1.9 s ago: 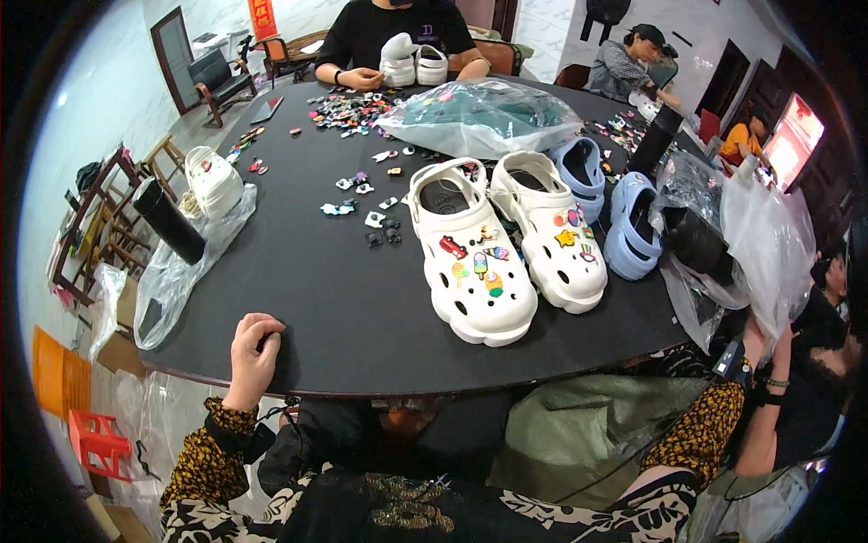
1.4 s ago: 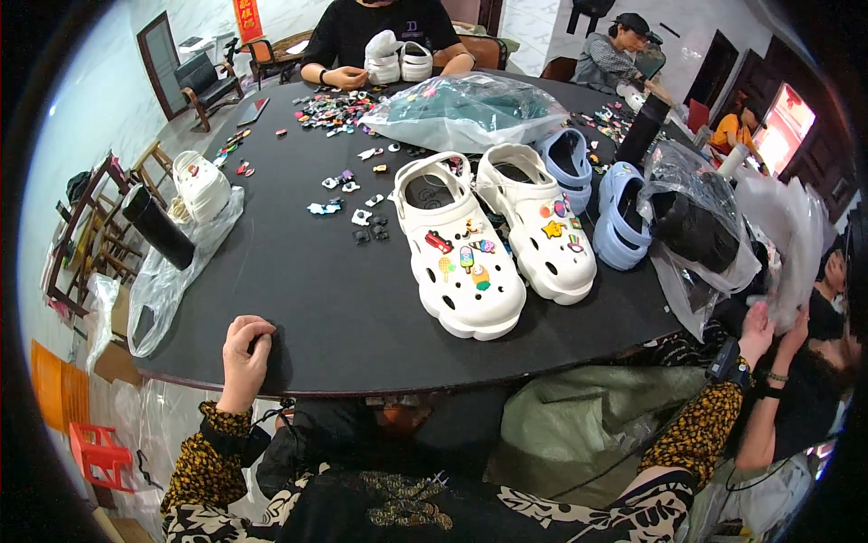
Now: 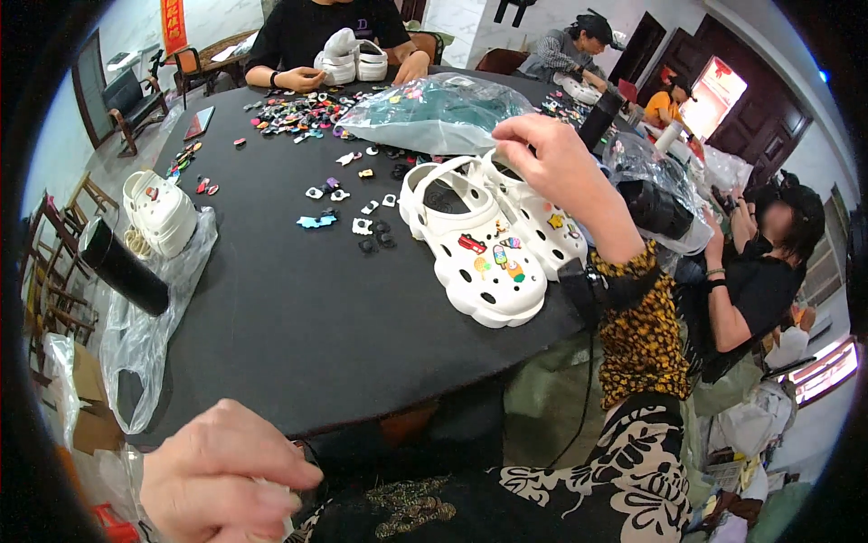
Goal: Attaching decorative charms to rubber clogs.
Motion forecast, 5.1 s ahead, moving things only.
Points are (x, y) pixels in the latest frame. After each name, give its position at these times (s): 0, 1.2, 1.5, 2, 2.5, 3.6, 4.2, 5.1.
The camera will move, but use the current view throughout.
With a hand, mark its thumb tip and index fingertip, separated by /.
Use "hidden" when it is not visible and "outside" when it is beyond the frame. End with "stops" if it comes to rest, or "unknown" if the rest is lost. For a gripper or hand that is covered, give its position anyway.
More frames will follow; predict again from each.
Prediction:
clear plastic shoe bag with barcode: (437, 114) (351, 126) (310, 227) (321, 226) (325, 232) (331, 231) (323, 237) (323, 237)
teal clog with starfish charm: hidden hidden (274, 240) (286, 245) (292, 253) (295, 249) (294, 262) (294, 262)
teal clog with round orange charm: hidden hidden (341, 192) (360, 193) (365, 200) (377, 207) (359, 208) (359, 208)
pair of white clogs with colorful charms: (488, 238) (488, 238) (488, 238) (488, 238) (496, 245) (529, 201) (520, 162) (541, 170)
left hand: (285, 521)/(283, 495) (222, 308)/(231, 276) (239, 315)/(233, 273) (337, 362)/(327, 315) (288, 351)/(295, 344) (282, 341)/(290, 337) (249, 351)/(256, 339) (105, 256)/(118, 233)
right hand: (504, 147)/(500, 135) (342, 85)/(348, 96) (314, 347)/(326, 333) (482, 213)/(490, 189) (506, 195)/(502, 182) (526, 175)/(546, 176) (516, 142)/(515, 141) (332, 466)/(317, 452)

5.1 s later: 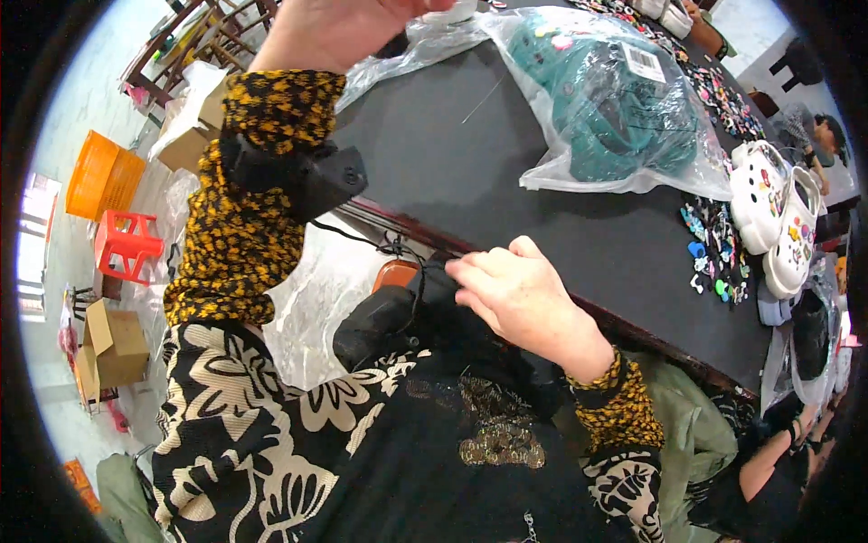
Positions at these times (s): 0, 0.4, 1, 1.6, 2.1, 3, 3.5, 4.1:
right hand: (463, 300)/(464, 275) (435, 294)/(425, 270) (368, 242)/(369, 253) (428, 399)/(439, 390) (517, 384)/(503, 349) (481, 262)/(502, 208) (592, 264)/(605, 236) (527, 204)/(528, 179)

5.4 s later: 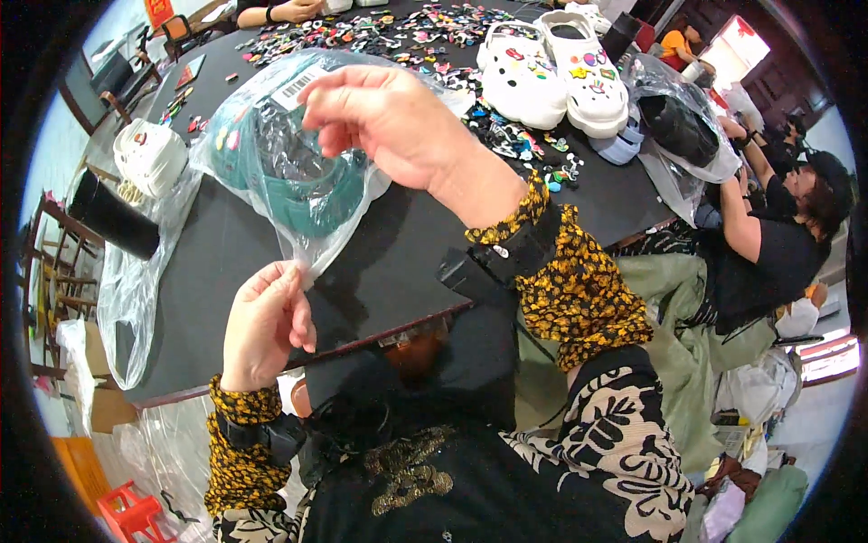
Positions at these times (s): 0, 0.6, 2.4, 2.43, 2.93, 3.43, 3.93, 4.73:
clear plastic shoe bag with barcode: (292, 156) (308, 143) (290, 139) (290, 138) (307, 139) (305, 151) (316, 155) (293, 145)
teal clog with round orange charm: (332, 122) (359, 115) (343, 108) (343, 106) (358, 107) (348, 116) stops
left hand: (289, 267)/(304, 271) (394, 306)/(379, 282) (291, 262)/(300, 283) (292, 263)/(300, 286) (300, 279)/(301, 296) (260, 308)/(256, 323) (285, 297)/(238, 244) (307, 261)/(270, 235)
right hand: (313, 105)/(299, 106) (416, 12)/(409, 15) (317, 287)/(312, 274) (316, 289)/(312, 277) (337, 284)/(334, 269) (468, 138)/(464, 128) (482, 148)/(479, 133) (403, 196)/(370, 161)

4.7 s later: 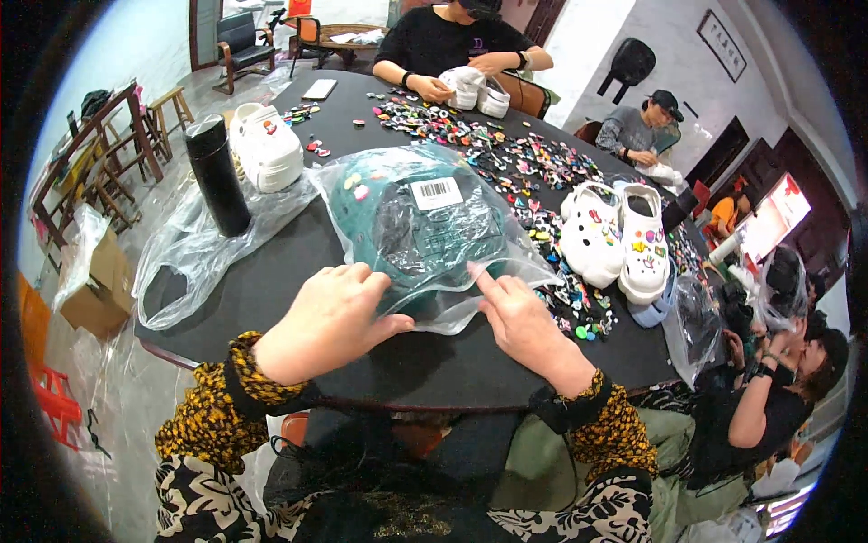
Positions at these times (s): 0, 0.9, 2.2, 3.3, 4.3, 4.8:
clear plastic shoe bag with barcode: (420, 228) (409, 222) (498, 288) (415, 250) (432, 234) (432, 234)
teal clog with starfish charm: (380, 224) (386, 236) (479, 346) (554, 342) (543, 291) (440, 275)
teal clog with round orange charm: (461, 210) (437, 188) (489, 238) (585, 257) (605, 223) (535, 302)
left hand: (399, 326)/(376, 291) (475, 309)/(452, 311) (389, 170)/(405, 200) (314, 119)/(321, 127) (461, 354)/(459, 316) (389, 234)/(389, 214)
right hand: (485, 306)/(473, 270) (448, 257)/(472, 239) (578, 301)/(568, 284) (626, 329)/(631, 312) (621, 307)/(634, 292) (434, 393)/(430, 355)

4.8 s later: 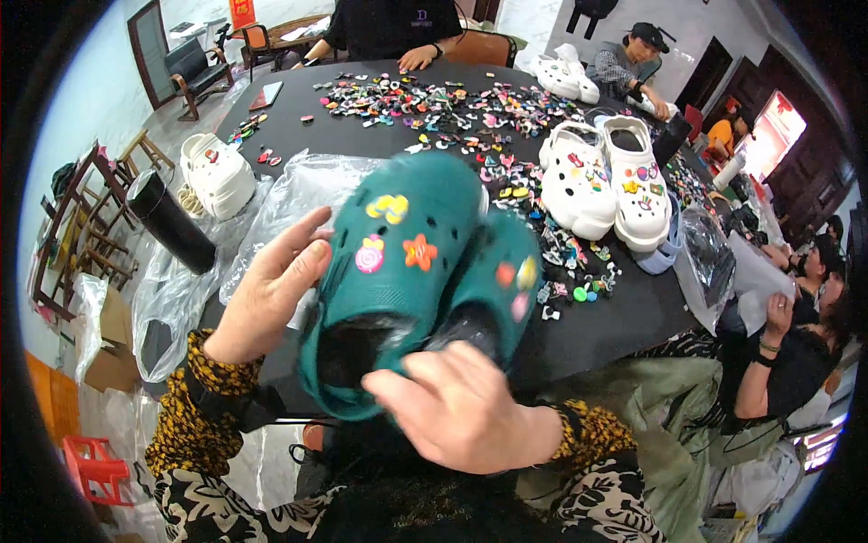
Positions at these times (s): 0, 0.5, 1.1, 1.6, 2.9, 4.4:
teal clog with starfish charm: (391, 271) (383, 244) (390, 242) (379, 232) (345, 224) (334, 217)
teal clog with round orange charm: (488, 292) (454, 314) (451, 326) (423, 312) (377, 307) (374, 300)
left hand: (321, 245)/(328, 217) (358, 308)/(343, 257) (397, 340)/(381, 272) (354, 290)/(366, 278) (325, 286)/(316, 282) (325, 286)/(313, 284)
right hand: (398, 407)/(379, 373) (376, 427)/(337, 381) (410, 493)/(382, 450) (508, 395)/(498, 363) (482, 172)/(489, 178) (484, 168)/(480, 164)

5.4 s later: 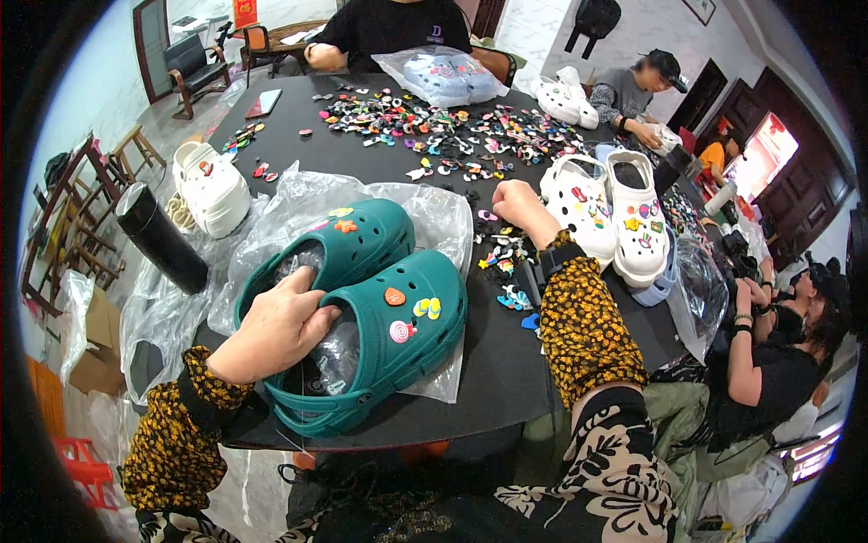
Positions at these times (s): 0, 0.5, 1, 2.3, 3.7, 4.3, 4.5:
teal clog with starfish charm: (332, 252) (327, 254) (336, 255) (354, 251) (334, 267) stops
small red charm: hidden (502, 191) (430, 268) (429, 275) (413, 268) (414, 276) (413, 280)
left hand: (329, 317)/(313, 315) (326, 320)/(313, 316) (333, 328)/(323, 318) (337, 261)/(321, 279) (393, 395)/(372, 388) (395, 399)/(374, 392) (397, 400)/(374, 395)
right hand: (497, 205)/(498, 201) (507, 186)/(491, 176) (434, 257)/(420, 260) (440, 281)/(441, 273) (424, 272)/(426, 268) (429, 277)/(428, 274) (430, 280)/(425, 276)

